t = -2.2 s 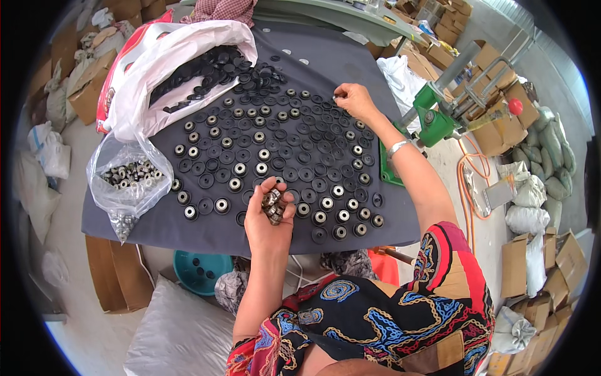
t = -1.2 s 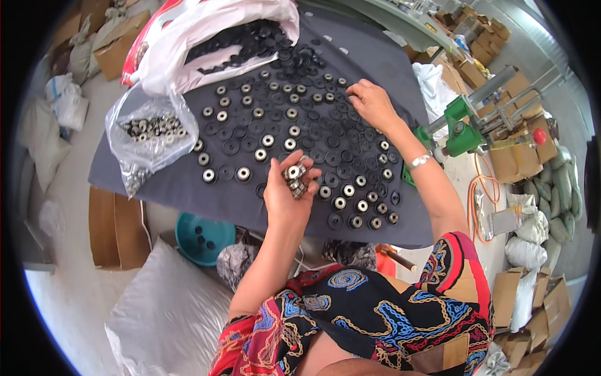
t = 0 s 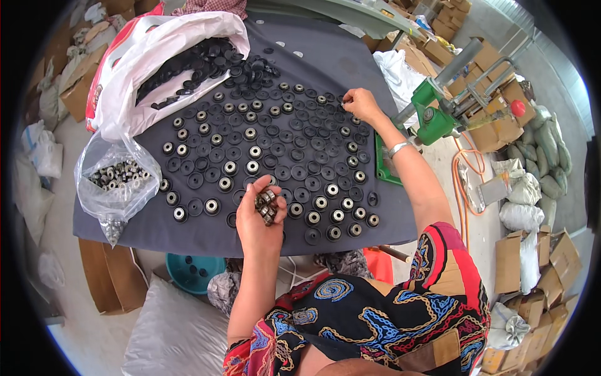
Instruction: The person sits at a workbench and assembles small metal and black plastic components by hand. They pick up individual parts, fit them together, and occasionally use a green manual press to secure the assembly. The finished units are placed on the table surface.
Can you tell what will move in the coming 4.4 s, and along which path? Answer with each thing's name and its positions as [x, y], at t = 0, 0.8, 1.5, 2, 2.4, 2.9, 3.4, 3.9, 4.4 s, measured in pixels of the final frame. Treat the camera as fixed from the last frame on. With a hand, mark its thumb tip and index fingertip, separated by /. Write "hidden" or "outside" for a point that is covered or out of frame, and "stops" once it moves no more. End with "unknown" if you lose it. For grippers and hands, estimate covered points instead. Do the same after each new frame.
handful of metal bearings: [267, 206] [265, 206] [286, 219] [291, 222] [290, 222] [252, 208] [238, 199] [217, 201] [198, 254]
left hand: [246, 185]/[265, 178] [246, 185]/[264, 179] [260, 186]/[287, 185] [269, 184]/[292, 199] [274, 187]/[292, 194] [238, 184]/[251, 184] [225, 176]/[236, 173] [205, 178]/[215, 173] [186, 241]/[185, 231]
right hand: [345, 107]/[344, 101] [342, 110]/[340, 104] [288, 214]/[279, 202] [292, 218]/[291, 210] [293, 219]/[294, 207] [383, 186]/[383, 182] [369, 197]/[366, 188] [386, 201]/[385, 197] [404, 195]/[403, 193]

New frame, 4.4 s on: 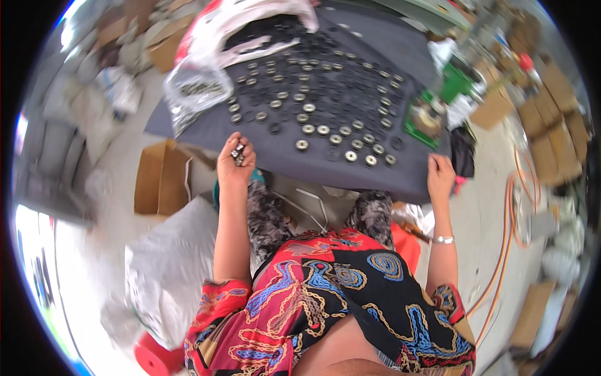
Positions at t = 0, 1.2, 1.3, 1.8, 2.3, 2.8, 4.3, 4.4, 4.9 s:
handful of metal bearings: [239, 154] [188, 93] [188, 93] hidden hidden hidden hidden hidden hidden
black plastic cap: [397, 144] [397, 144] [397, 144] [397, 144] [397, 144] [397, 144] [402, 142] [405, 142] [414, 164]
left hand: [233, 140]/[235, 134] [188, 89]/[184, 79] [190, 85]/[189, 79] [251, 162]/[254, 161] [263, 169]/[263, 168] [263, 162]/[261, 161] [271, 172]/[269, 172] [269, 173]/[267, 171] [329, 165]/[331, 160]
right hand: [431, 158]/[431, 156] [426, 163]/[427, 163] [427, 163]/[428, 162] [424, 161]/[424, 161] [434, 164]/[435, 163] [428, 161]/[430, 165] [397, 145]/[396, 134] [400, 146]/[401, 134] [401, 165]/[409, 155]

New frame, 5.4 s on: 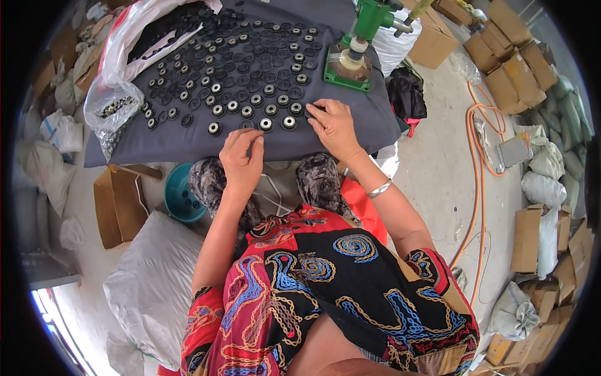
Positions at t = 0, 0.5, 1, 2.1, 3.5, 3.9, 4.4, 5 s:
press lever with red knob: [420, 9] [420, 9] [420, 9] outside [420, 35] [414, 45] [428, 20] [431, 19]
black plastic cap: [313, 111] [313, 113] [315, 113] [350, 53] [344, 51] hidden hidden hidden
black wheel with metal bearing: [309, 114] [312, 116] [315, 116] [349, 55] [344, 54] hidden hidden hidden
left hand: [258, 138]/[259, 132] [290, 125]/[291, 111] [314, 125]/[317, 105] [347, 65]/[339, 32] [347, 61]/[335, 31] [267, 45]/[269, 35] [295, 98]/[290, 90] [307, 104]/[309, 94]
right hand: [311, 122]/[309, 108] [318, 121]/[315, 105] [391, 87]/[394, 76] outside [426, 66]/[420, 60] [412, 76]/[408, 67] outside outside

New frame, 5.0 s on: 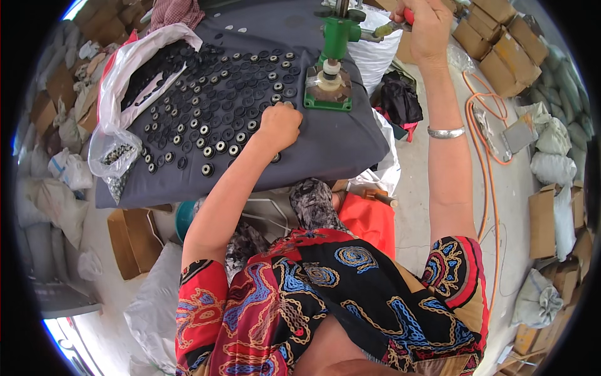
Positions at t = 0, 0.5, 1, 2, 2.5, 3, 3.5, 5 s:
press lever with red knob: [389, 28] [389, 27] [390, 27] [387, 28] [389, 29] [389, 25] [392, 14] [386, 45]
black wheel with metal bearing: [279, 141] [279, 141] [276, 142] [296, 138] [295, 134] [297, 128] [315, 79] hidden
black plastic cap: hidden [294, 115] [277, 137] [296, 135] [295, 131] [297, 126] [316, 76] hidden
left hand: [293, 131]/[294, 121] [297, 121]/[299, 107] [279, 144]/[276, 131] [301, 141]/[300, 129] [297, 142]/[291, 134] [299, 138]/[292, 128] [319, 86]/[310, 64] [275, 94]/[279, 89]
right hand: outside outside outside outside outside outside outside [401, 51]/[392, 46]

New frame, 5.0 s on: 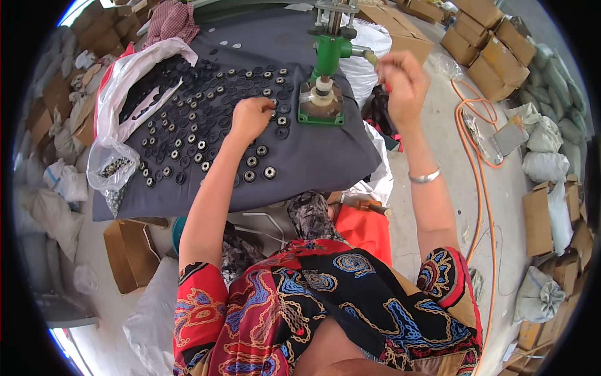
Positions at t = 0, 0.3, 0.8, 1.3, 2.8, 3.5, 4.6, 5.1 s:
press lever with red knob: [375, 62] [376, 50] [378, 47] [378, 47] [377, 44] [379, 38] [370, 63] [386, 20]
black wheel with metal bearing: [282, 120] [282, 120] [282, 120] [282, 120] [271, 116] [315, 95] hidden hidden
black plastic cap: [282, 133] [284, 135] hidden hidden [282, 124] [315, 93] hidden hidden
left hand: [269, 111]/[273, 106] [282, 142]/[281, 133] [295, 157]/[300, 156] [297, 154]/[298, 142] [286, 130]/[284, 119] [316, 100]/[308, 83] [244, 113]/[237, 97] [192, 221]/[185, 215]
right hand: [388, 67]/[380, 62] [394, 29]/[381, 25] [395, 19]/[385, 19] [393, 17]/[384, 18] [391, 15]/[380, 14] [394, 3]/[384, 6] [382, 75]/[378, 69] outside

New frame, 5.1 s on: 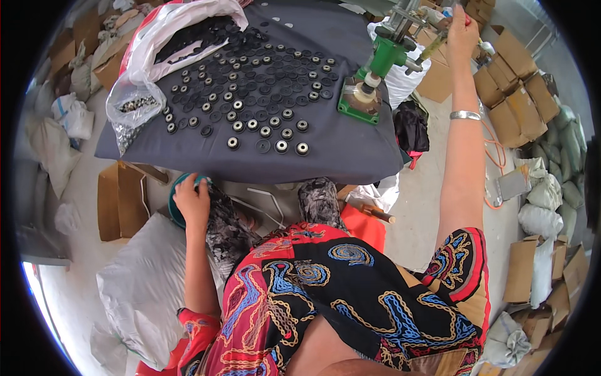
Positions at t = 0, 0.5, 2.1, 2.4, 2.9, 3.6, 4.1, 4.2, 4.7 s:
black plastic cap: hidden hidden [308, 101] [329, 120] [324, 118] [314, 115] stops
black plastic cap: hidden hidden hidden [323, 96] [323, 96] [323, 94] [323, 93] [326, 96] [326, 109]
left hand: [202, 181]/[195, 174] [211, 183]/[205, 180] stops
right hand: [457, 9]/[460, 14] [301, 135]/[301, 119] [306, 106]/[303, 94] [324, 124]/[326, 114] [321, 125]/[319, 113] [321, 102]/[323, 93] [327, 97]/[328, 89] [326, 100]/[326, 91] [332, 115]/[333, 108]

